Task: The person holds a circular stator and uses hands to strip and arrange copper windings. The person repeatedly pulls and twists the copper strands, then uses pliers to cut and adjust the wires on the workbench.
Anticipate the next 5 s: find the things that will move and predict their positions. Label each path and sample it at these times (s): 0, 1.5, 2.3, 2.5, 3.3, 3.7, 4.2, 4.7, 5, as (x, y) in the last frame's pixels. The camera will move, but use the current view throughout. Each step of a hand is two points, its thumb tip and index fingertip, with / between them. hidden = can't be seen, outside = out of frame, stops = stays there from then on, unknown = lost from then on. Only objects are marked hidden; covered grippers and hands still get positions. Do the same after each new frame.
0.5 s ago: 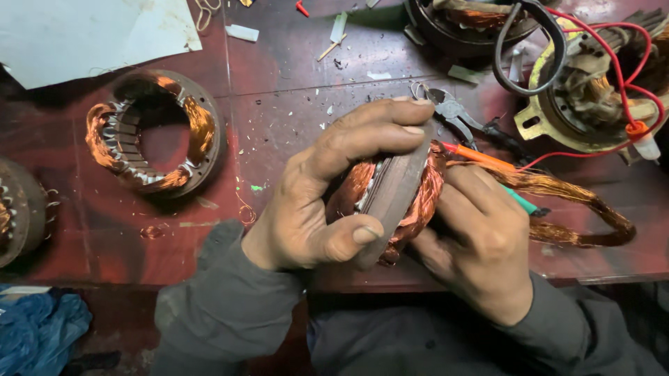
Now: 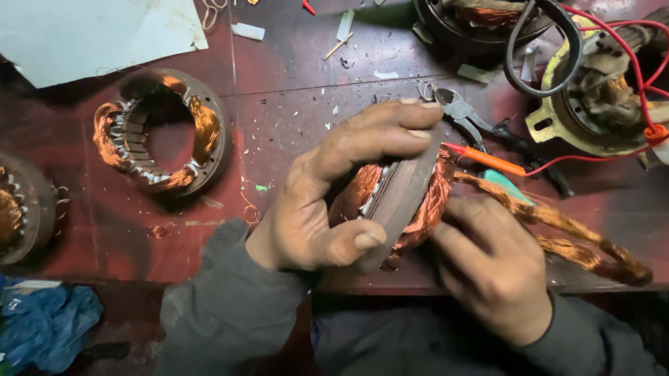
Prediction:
stator with copper windings: (401, 201) hidden hidden hidden (397, 192) (399, 193) (378, 200) (364, 207) (371, 208)
long loop of copper wire strands: (565, 232) (551, 233) (561, 225) (560, 227) (549, 226) stops
right hand: (440, 247)/(431, 218) (439, 236)/(437, 208) (439, 248)/(423, 209) (434, 246)/(421, 212) (435, 245)/(423, 211) (433, 246)/(417, 208) stops

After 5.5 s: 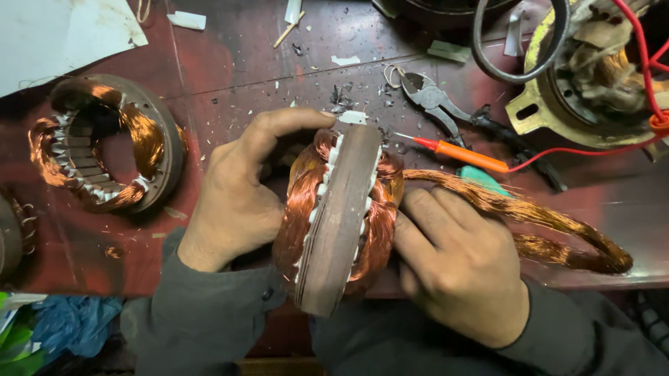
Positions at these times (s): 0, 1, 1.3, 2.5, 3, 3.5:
left hand: (338, 195)/(324, 118) (338, 191)/(325, 121) (329, 185)/(323, 123) (338, 193)/(334, 119) (333, 188)/(331, 121) (335, 189)/(336, 126)
right hand: (409, 250)/(386, 212) (407, 243)/(385, 208) (421, 237)/(394, 202) (403, 234)/(390, 203) (407, 236)/(390, 203) (408, 240)/(392, 210)

